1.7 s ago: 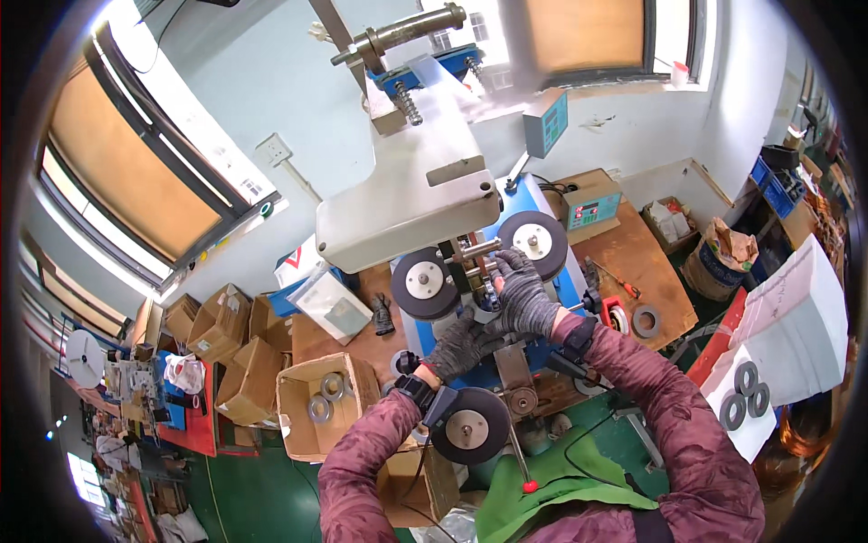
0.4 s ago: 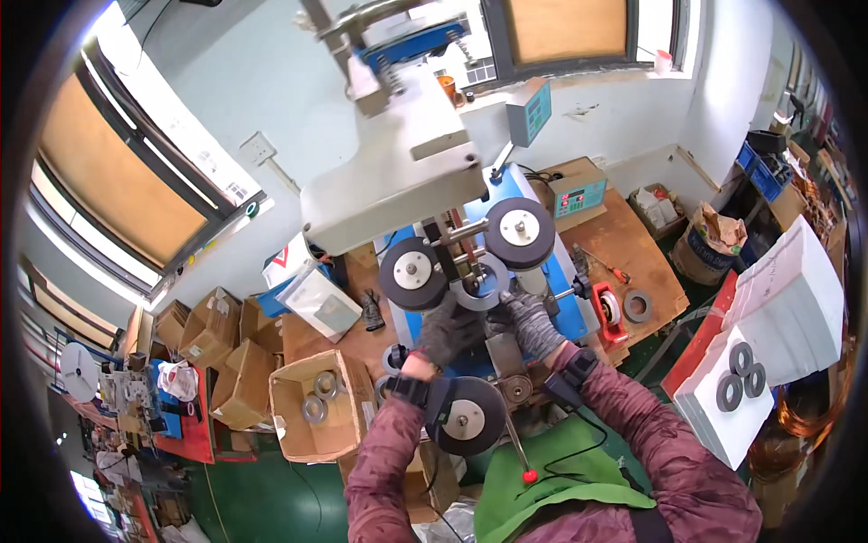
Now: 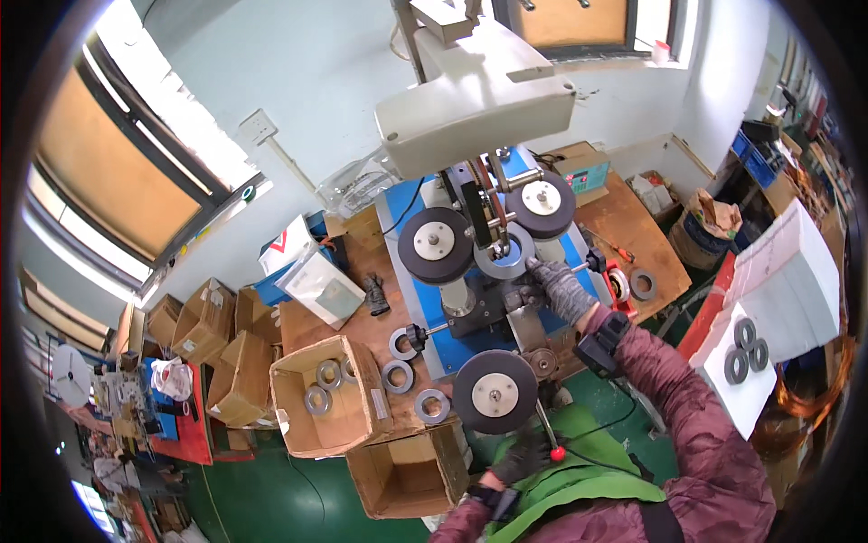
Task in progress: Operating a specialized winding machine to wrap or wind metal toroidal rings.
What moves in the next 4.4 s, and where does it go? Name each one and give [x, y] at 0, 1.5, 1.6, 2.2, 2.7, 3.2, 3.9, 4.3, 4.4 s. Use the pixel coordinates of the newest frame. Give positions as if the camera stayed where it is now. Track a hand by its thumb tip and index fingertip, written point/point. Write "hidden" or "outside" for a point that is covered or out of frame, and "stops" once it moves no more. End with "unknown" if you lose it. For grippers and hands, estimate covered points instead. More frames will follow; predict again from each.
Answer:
black roller on swing arm with red-knobbed lever: [495, 394] [524, 323] [522, 325] [528, 310] [517, 303] [535, 311] stops
left hand: [531, 432]/[550, 431] [464, 377]/[464, 380] [453, 385]/[449, 369] [451, 359]/[447, 357] [443, 357]/[438, 350] [415, 367]/[399, 353] [495, 347]/[493, 332] [531, 344]/[529, 332] [512, 305]/[506, 292]
right hand: [531, 260]/[525, 272] [526, 268]/[536, 281] [520, 270]/[527, 281] [663, 261]/[652, 267] [660, 258]/[649, 266] [501, 57]/[495, 52] [534, 326]/[530, 317] [551, 347]/[544, 336] [560, 335]/[553, 323]

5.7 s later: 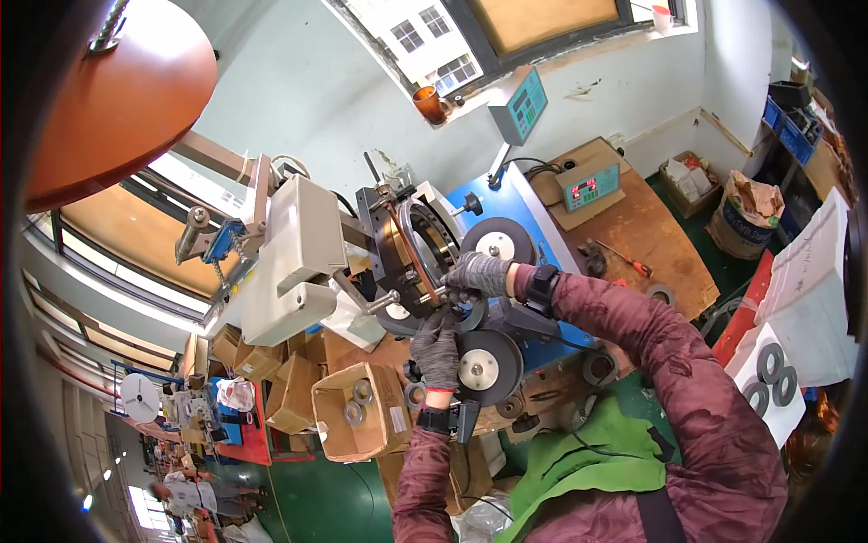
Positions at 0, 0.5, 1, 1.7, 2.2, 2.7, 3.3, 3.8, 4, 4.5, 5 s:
left hand: [449, 319]/[445, 307] [548, 397]/[543, 382] [605, 368]/[601, 368] [509, 479]/[514, 478] [403, 406]/[404, 397] [423, 333]/[418, 315] [481, 485]/[480, 487] [485, 483]/[481, 485] [483, 496]/[487, 495] [509, 509]/[513, 508] [495, 493]/[502, 488]
right hand: [444, 282]/[446, 288] [464, 275]/[461, 267] [466, 283]/[460, 274] [471, 282]/[466, 269] [470, 278]/[465, 269] [466, 289]/[463, 272] [468, 279]/[464, 269] [468, 278]/[466, 268] [470, 275]/[468, 266] [466, 276]/[463, 264] [461, 284]/[458, 270]

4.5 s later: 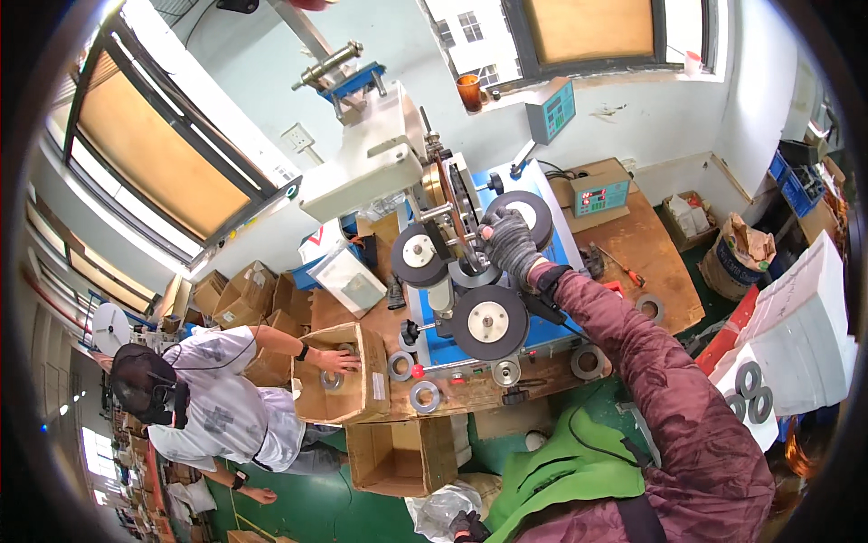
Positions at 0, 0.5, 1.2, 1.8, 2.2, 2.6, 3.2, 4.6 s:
left hand: [474, 501]/[477, 502] [462, 483]/[469, 479] [471, 488]/[478, 487] [470, 484]/[477, 482] [473, 483]/[480, 481] [474, 484]/[479, 482] [491, 502]/[488, 497] [440, 412]/[430, 395]
right hand: [485, 244]/[484, 233] [479, 250]/[478, 237] [480, 255]/[486, 236] [483, 250]/[487, 239] [485, 248]/[487, 237] [485, 244]/[486, 236] [563, 251]/[563, 251] [623, 419]/[627, 418]

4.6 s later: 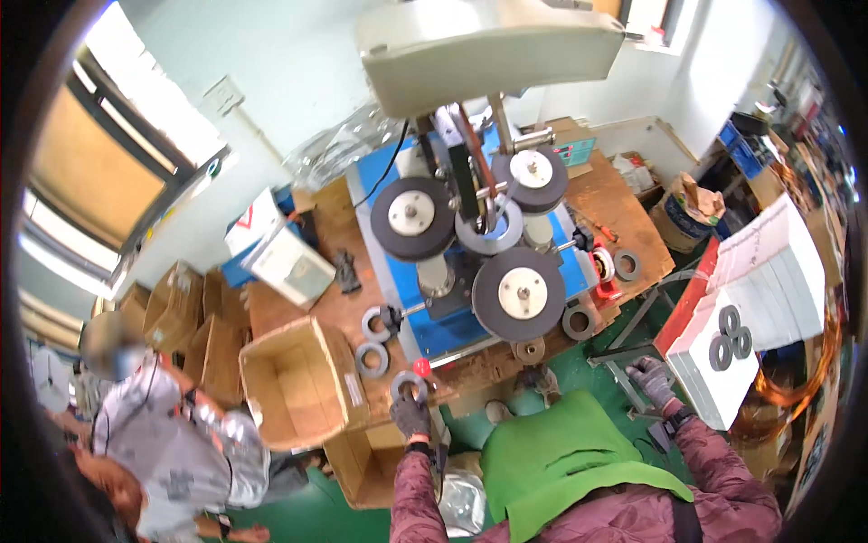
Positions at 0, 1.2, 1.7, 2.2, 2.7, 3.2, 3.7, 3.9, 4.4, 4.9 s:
grey metal toroidal ring: [408, 388] [717, 430] hidden hidden hidden hidden hidden hidden hidden hidden
left hand: [422, 405]/[407, 389] [498, 460]/[483, 451] [527, 519]/[497, 510] outside outside outside outside outside outside outside
right hand: [629, 372]/[631, 371] [556, 415]/[542, 405] [572, 487]/[562, 494] outside outside outside outside outside outside outside

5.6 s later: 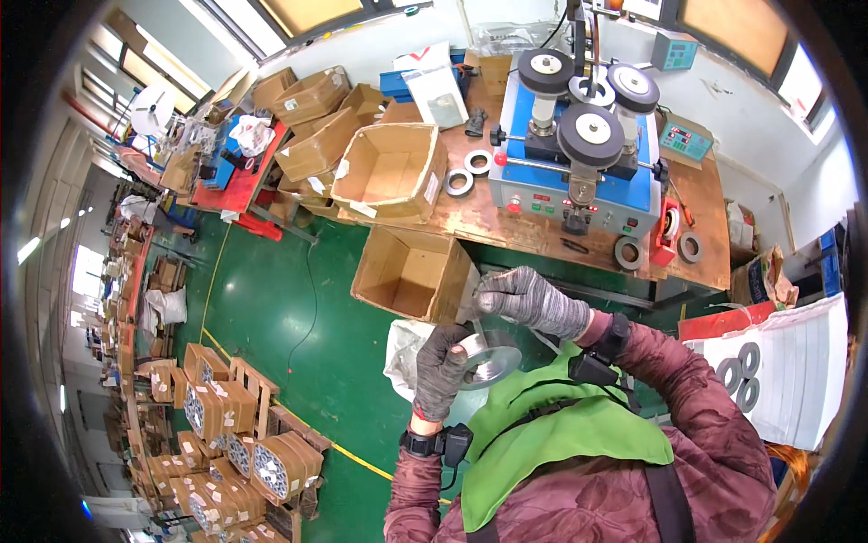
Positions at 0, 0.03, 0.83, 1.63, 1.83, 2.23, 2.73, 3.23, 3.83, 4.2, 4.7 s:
grey metal toroidal ring: [487, 361] [487, 360] [494, 357] [481, 353] [481, 357] [483, 361] [480, 344] [501, 351] [512, 358] [497, 354] [488, 347]
clear tape strip: [479, 326] [478, 326] hidden hidden hidden hidden hidden [503, 299] [503, 321] [542, 304] hidden
left hand: [463, 350]/[466, 337] [462, 349]/[467, 337] [471, 352]/[480, 332] [443, 336]/[471, 336] [446, 337]/[471, 327] [457, 329]/[493, 324] [450, 322]/[453, 324] [472, 323]/[473, 327] [492, 333]/[497, 330] [456, 324]/[475, 331] [452, 315]/[464, 333]
right hand: [483, 308]/[479, 315] [482, 306]/[481, 313] [490, 315]/[479, 331] [498, 354]/[487, 320] [487, 345]/[471, 317] [501, 359]/[479, 364] [508, 368]/[489, 364] [495, 282]/[493, 271] [496, 319]/[493, 321] [559, 299]/[570, 307] [508, 353]/[507, 324]

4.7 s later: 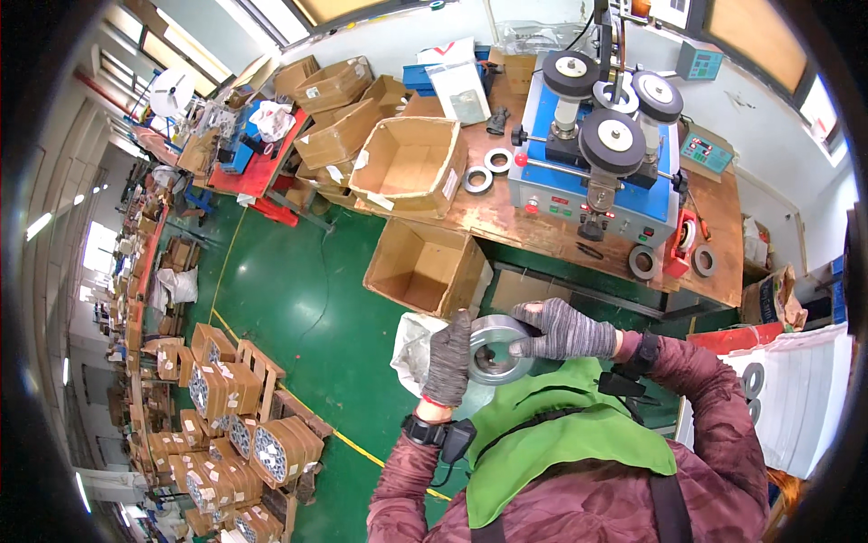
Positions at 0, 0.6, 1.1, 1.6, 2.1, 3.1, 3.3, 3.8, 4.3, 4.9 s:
grey metal toroidal ring: [496, 349] [502, 359] [502, 334] [514, 345] [524, 355] [504, 343] [510, 349] [507, 363] [492, 333] [528, 344]
left hand: [463, 315]/[474, 333] [479, 326]/[504, 324] [484, 310]/[485, 316] [483, 311]/[487, 317] [504, 332]/[503, 330] [476, 310]/[485, 323] [484, 319]/[504, 340] [491, 334]/[506, 326] [451, 312]/[463, 317] [508, 321]/[504, 324]
right hand: [515, 357]/[517, 327] [518, 354]/[495, 355] [519, 353]/[498, 342] [515, 312]/[509, 297] [510, 302]/[510, 304] [529, 353]/[529, 327] [534, 354]/[533, 325] [523, 365]/[503, 361] [529, 378]/[516, 372] [526, 297]/[525, 289]

